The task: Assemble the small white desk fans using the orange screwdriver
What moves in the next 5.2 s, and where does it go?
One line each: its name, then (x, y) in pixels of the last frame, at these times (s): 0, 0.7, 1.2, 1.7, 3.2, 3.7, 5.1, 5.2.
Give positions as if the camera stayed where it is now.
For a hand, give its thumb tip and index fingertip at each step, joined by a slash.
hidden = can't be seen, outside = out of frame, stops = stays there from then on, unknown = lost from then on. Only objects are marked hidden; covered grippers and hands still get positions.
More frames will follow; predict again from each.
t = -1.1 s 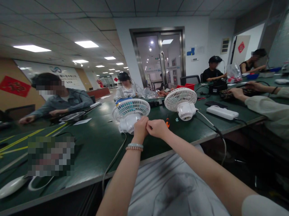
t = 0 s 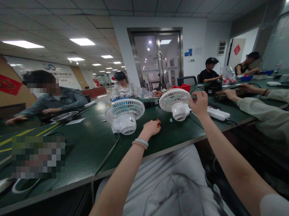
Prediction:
orange and black screwdriver: (158, 123) (148, 124) stops
small light blue knob: (171, 120) (170, 119) (170, 120) hidden hidden (169, 113) hidden hidden
left hand: (161, 127)/(160, 124) (170, 123)/(172, 117) (171, 122)/(172, 119) (170, 122)/(170, 120) (167, 115)/(171, 113) (167, 115)/(169, 113) (170, 112)/(171, 114) (170, 112)/(171, 114)
right hand: (192, 98)/(193, 95) (176, 105)/(175, 100) (175, 108)/(174, 104) (175, 108)/(177, 103) (173, 110)/(179, 103) (178, 105)/(181, 104) stops

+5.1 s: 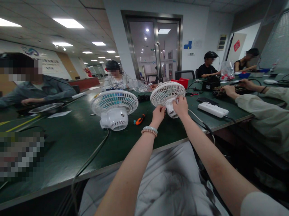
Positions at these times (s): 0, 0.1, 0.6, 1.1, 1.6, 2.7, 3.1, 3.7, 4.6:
left hand: (164, 108)/(165, 110) (164, 107)/(166, 110) (165, 108)/(165, 110) (165, 109)/(165, 108) (165, 111)/(166, 108) (161, 117)/(164, 117) (159, 110)/(161, 108) (161, 111)/(164, 109) (162, 110)/(164, 109)
right hand: (175, 101)/(177, 99) (175, 100)/(177, 99) (175, 101)/(176, 99) (175, 101)/(177, 99) (175, 101)/(177, 99) (166, 110)/(165, 109) stops

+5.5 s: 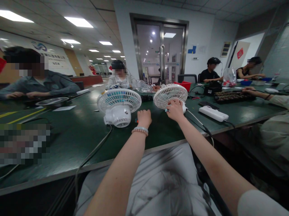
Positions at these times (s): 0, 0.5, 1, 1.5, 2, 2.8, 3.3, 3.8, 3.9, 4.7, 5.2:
orange and black screwdriver: (144, 117) (146, 117) (149, 116) (151, 115) (151, 116) (152, 115) (151, 115) (149, 110) stops
left hand: (148, 116)/(148, 114) (147, 118)/(149, 116) (153, 119)/(152, 117) (155, 117)/(155, 115) (154, 119)/(155, 116) (153, 118)/(154, 113) (151, 117)/(152, 112) (150, 110)/(147, 104) (151, 109)/(143, 101) (143, 106)/(140, 102) (142, 105)/(142, 105)

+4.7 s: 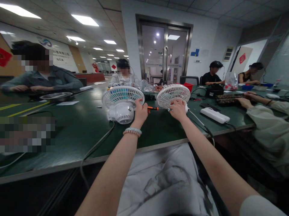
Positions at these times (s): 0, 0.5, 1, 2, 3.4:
left hand: (146, 104)/(143, 100) (146, 103)/(145, 103) (145, 104)/(144, 101) (146, 103)/(146, 105) (144, 106)/(148, 105)

